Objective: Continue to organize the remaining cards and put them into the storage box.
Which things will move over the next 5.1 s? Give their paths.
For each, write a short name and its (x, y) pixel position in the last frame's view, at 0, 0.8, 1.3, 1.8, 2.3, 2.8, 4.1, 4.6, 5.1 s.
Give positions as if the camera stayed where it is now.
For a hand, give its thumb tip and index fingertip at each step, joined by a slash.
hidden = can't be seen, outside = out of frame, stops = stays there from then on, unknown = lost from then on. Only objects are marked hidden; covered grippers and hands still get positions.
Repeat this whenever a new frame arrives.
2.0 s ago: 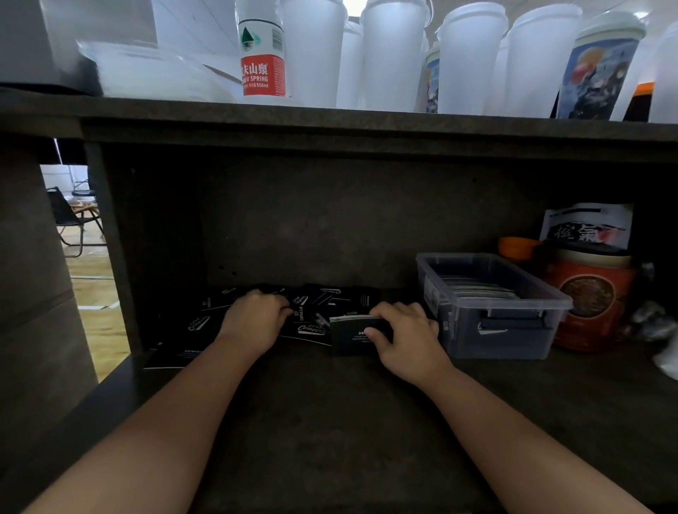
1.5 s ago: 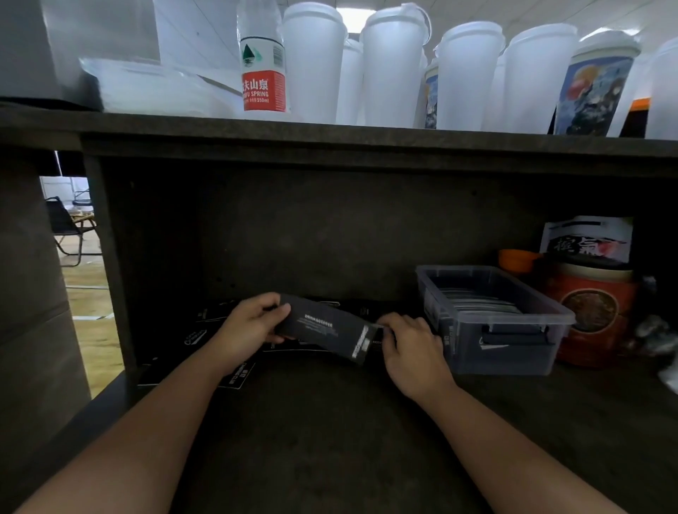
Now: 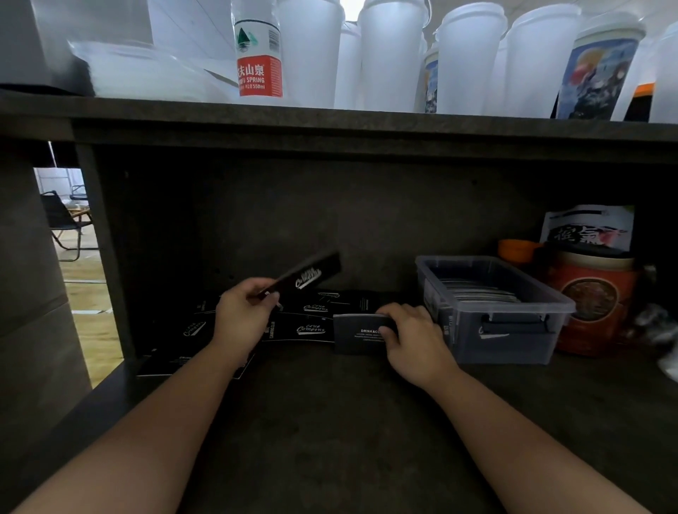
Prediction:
black printed card: (301, 279) (360, 334) hidden hidden hidden hidden hidden hidden hidden
black printed card: hidden hidden (302, 330) (318, 299) (343, 337) hidden hidden hidden hidden
black printed card: hidden hidden hidden hidden hidden hidden (293, 307) (298, 273) (362, 329)
left hand: (274, 294)/(279, 282) (332, 325)/(322, 279) (309, 339)/(290, 312) (291, 302)/(295, 295) (340, 319)/(319, 306) (334, 305)/(348, 293) (286, 318)/(257, 299) (265, 275)/(266, 273) (313, 307)/(322, 292)
right hand: (380, 325)/(374, 311) (384, 321)/(373, 298) (368, 326)/(367, 314) (372, 324)/(366, 307) (371, 325)/(371, 312) (375, 331)/(365, 309) (369, 326)/(371, 312) (384, 323)/(375, 303) (390, 336)/(374, 299)

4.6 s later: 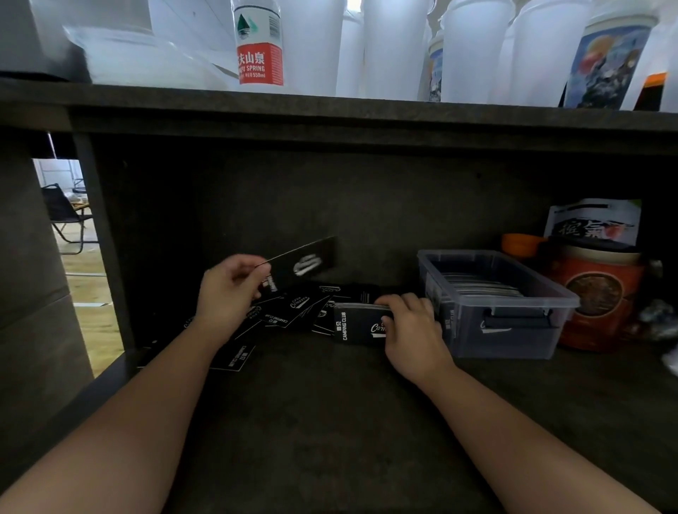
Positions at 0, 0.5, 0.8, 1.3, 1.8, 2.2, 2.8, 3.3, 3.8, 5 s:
black printed card: (299, 266) (363, 323) hidden hidden hidden hidden hidden hidden hidden hidden
black printed card: hidden hidden hidden hidden (332, 325) (362, 324) hidden hidden hidden hidden
black printed card: hidden hidden hidden hidden hidden hidden (292, 300) (345, 325) hidden hidden
left hand: (265, 268)/(266, 266) (314, 300)/(323, 285) (245, 312)/(211, 305) (245, 317)/(203, 303) (304, 322)/(306, 315) (346, 329)/(341, 268) (282, 312)/(260, 295) (313, 314)/(316, 303) (351, 321)/(352, 271) (326, 320)/(310, 335)
right hand: (385, 316)/(376, 296) (391, 329)/(375, 293) (376, 315)/(371, 299) (389, 321)/(369, 297) (389, 306)/(374, 295) (384, 328)/(373, 292) (374, 319)/(372, 299) (387, 301)/(375, 295) (373, 316)/(375, 293) (378, 303)/(373, 297)

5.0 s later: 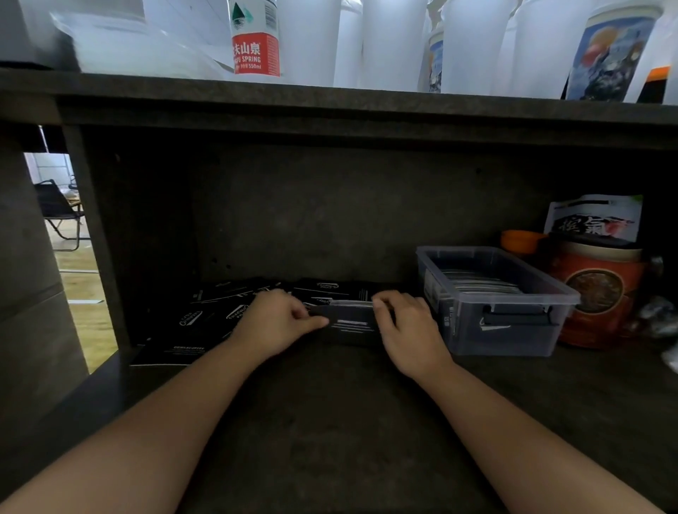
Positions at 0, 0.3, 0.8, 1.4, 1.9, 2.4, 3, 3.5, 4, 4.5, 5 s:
stack of black cards: (360, 316) (359, 321) (362, 321) (364, 318) (361, 319) (366, 320) (368, 320) (368, 320) (366, 319) (369, 319) (377, 321)
black printed card: hidden hidden hidden hidden hidden hidden hidden (301, 269) (360, 325) hidden hidden
black printed card: hidden hidden hidden hidden hidden hidden hidden hidden hidden (294, 321) (321, 317)
left hand: (324, 317)/(307, 333) (332, 317)/(320, 334) (258, 311)/(227, 318) (306, 318)/(306, 312) (377, 329)/(326, 279) (308, 320)/(290, 297) (299, 332)/(280, 308) (263, 278)/(268, 274) (330, 316)/(336, 281) (281, 332)/(277, 307) (304, 303)/(291, 309)
right hand: (377, 300)/(371, 295) (385, 321)/(372, 293) (382, 313)/(372, 291) (392, 300)/(380, 283) (382, 311)/(377, 286) (383, 313)/(376, 298) (386, 313)/(378, 298) (385, 313)/(381, 288) (377, 302)/(381, 287) (396, 314)/(377, 290) (397, 311)/(379, 289)

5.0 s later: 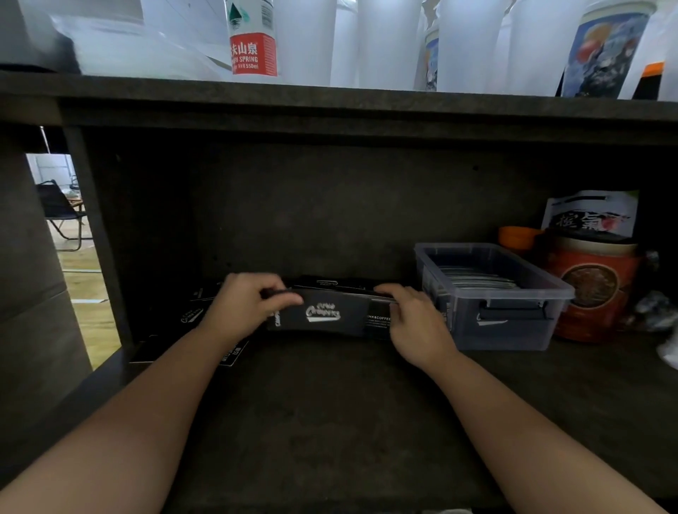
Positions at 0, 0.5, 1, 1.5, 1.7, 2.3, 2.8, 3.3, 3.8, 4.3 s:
stack of black cards: (374, 316) (350, 320) stops
black printed card: (319, 313) (349, 324) hidden hidden hidden hidden hidden hidden hidden hidden
black printed card: (159, 351) (159, 351) (159, 351) (168, 362) (212, 329) hidden hidden hidden hidden hidden
black printed card: hidden hidden hidden hidden hidden (180, 320) (189, 323) (197, 326) (308, 278) (349, 325)
left hand: (302, 298)/(288, 304) (319, 282)/(322, 268) (342, 286)/(344, 281) (191, 374)/(166, 342) (212, 329)/(212, 312) (333, 287)/(310, 278) (211, 303)/(192, 298) (216, 326)/(170, 305) (295, 285)/(296, 280) (331, 325)/(302, 269)
right hand: (393, 306)/(376, 285) (367, 313)/(360, 290) (371, 318)/(357, 286) (370, 317)/(361, 287) (374, 316)/(360, 289) (373, 323)/(362, 290) (364, 313)/(362, 292) (364, 314)/(362, 292) (370, 313)/(363, 289) (369, 304)/(367, 283)

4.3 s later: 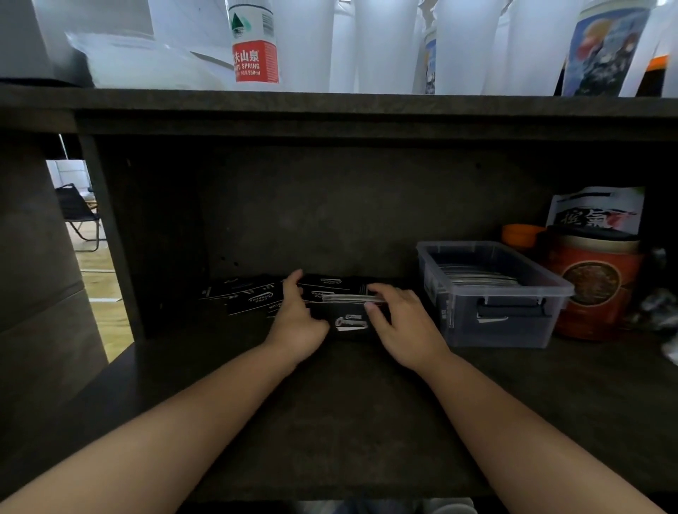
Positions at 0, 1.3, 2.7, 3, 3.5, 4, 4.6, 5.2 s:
black printed card: hidden hidden (321, 318) (350, 320) hidden hidden hidden hidden
black printed card: hidden hidden hidden (253, 305) (262, 298) (252, 283) (320, 329) (346, 318)
left hand: (332, 322)/(304, 268) (237, 304)/(212, 301) (300, 312)/(298, 311) (343, 294)/(303, 281) (271, 307)/(256, 280) (220, 280)/(223, 285) (290, 313)/(296, 295) (307, 280)/(311, 286)
right hand: (369, 301)/(367, 281) (365, 311)/(367, 289) (384, 290)/(374, 275) (366, 301)/(371, 280) (367, 308)/(368, 285) stops

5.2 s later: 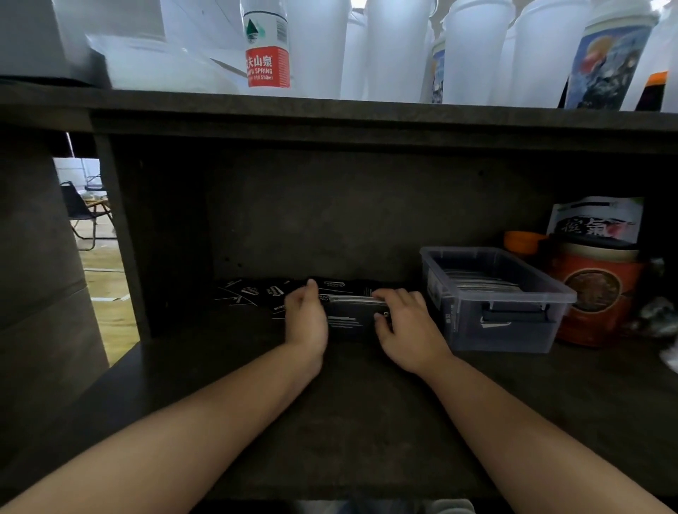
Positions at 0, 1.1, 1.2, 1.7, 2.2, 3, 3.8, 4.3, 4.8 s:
stack of black cards: (355, 317) (372, 316) (374, 316) (377, 311) (373, 312) (368, 319) (254, 332) stops
black printed card: hidden (312, 306) (319, 309) (322, 314) (296, 285) (361, 325) hidden hidden hidden
left hand: (314, 283)/(317, 289) (315, 318)/(296, 292) (315, 320)/(298, 290) (317, 326)/(310, 306) (250, 266)/(256, 275) (338, 301)/(326, 308) (197, 299)/(219, 291) (194, 300)/(217, 291) (192, 303)/(217, 295)
right hand: (374, 311)/(372, 287) (387, 310)/(384, 292) (388, 310)/(385, 291) (394, 306)/(392, 286) (388, 307)/(387, 287) (377, 315)/(382, 293) (293, 284)/(287, 281) (327, 307)/(323, 296) (351, 322)/(349, 307)

